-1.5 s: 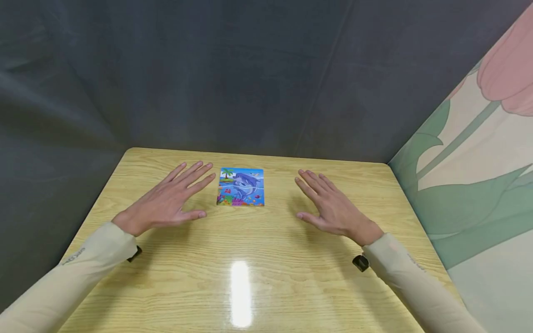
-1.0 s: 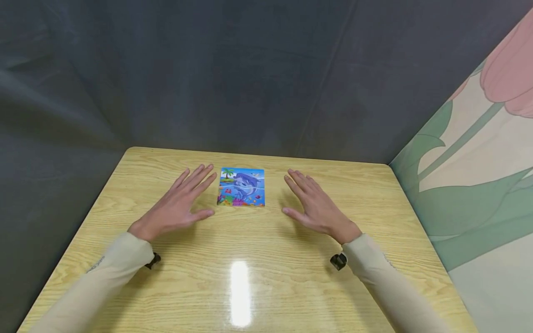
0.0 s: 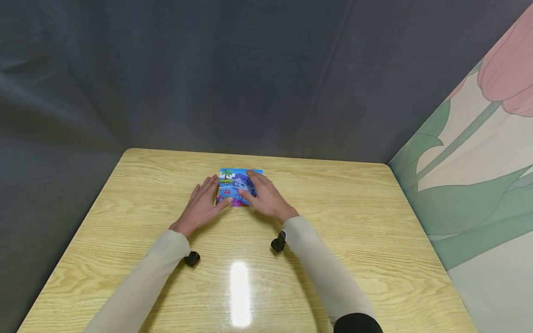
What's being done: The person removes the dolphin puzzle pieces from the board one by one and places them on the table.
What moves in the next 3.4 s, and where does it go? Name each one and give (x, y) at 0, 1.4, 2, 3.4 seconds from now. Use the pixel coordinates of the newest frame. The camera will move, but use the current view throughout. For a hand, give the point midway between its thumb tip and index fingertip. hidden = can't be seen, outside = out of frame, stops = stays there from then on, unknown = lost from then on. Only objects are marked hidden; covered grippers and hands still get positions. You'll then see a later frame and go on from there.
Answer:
right hand: (248, 180) (234, 178) stops

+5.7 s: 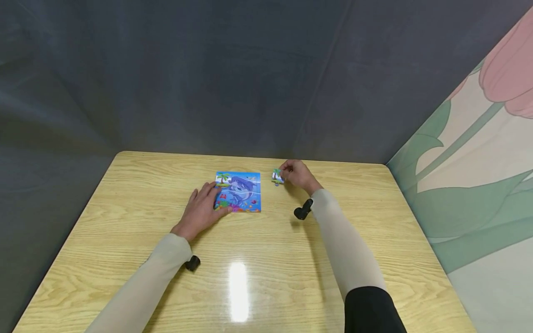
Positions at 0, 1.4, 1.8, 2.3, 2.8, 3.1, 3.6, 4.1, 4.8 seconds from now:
right hand: (286, 172) (281, 172) (262, 173) (247, 180) (245, 182) (245, 182) (245, 182) (243, 180) (244, 177)

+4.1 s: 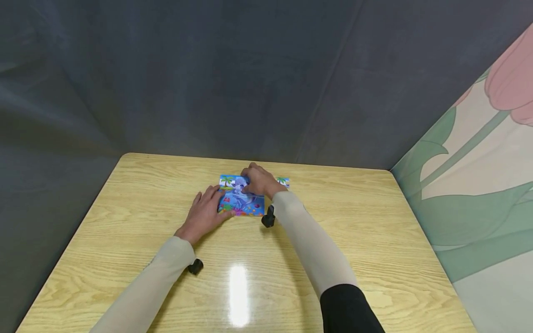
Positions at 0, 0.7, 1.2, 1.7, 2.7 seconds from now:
dolphin head edge puzzle piece: (241, 180) (241, 180) (247, 176) (278, 174) (297, 182)
right hand: (247, 183) (248, 181) (257, 173) (285, 171) (307, 179)

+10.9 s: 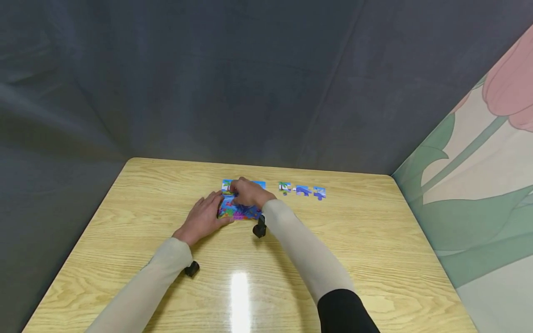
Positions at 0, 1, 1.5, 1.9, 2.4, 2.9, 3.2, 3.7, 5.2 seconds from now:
island shore edge puzzle piece: (228, 197) (229, 197) (229, 196) (229, 196) (230, 196) (239, 190) (265, 189) (284, 200) hidden
right hand: (237, 198) (238, 196) (239, 193) (239, 194) (239, 195) (249, 187) (272, 184) (293, 197) (267, 194)

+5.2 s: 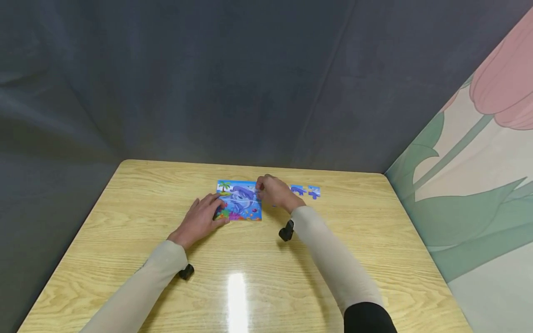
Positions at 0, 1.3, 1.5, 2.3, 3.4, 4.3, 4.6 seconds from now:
dolphin body center puzzle piece: (240, 200) (236, 198) (237, 198) (236, 197) (238, 195) (278, 190) (296, 197)
right hand: (262, 194) (242, 196) (242, 197) (242, 197) (243, 195) (283, 185) (303, 193)

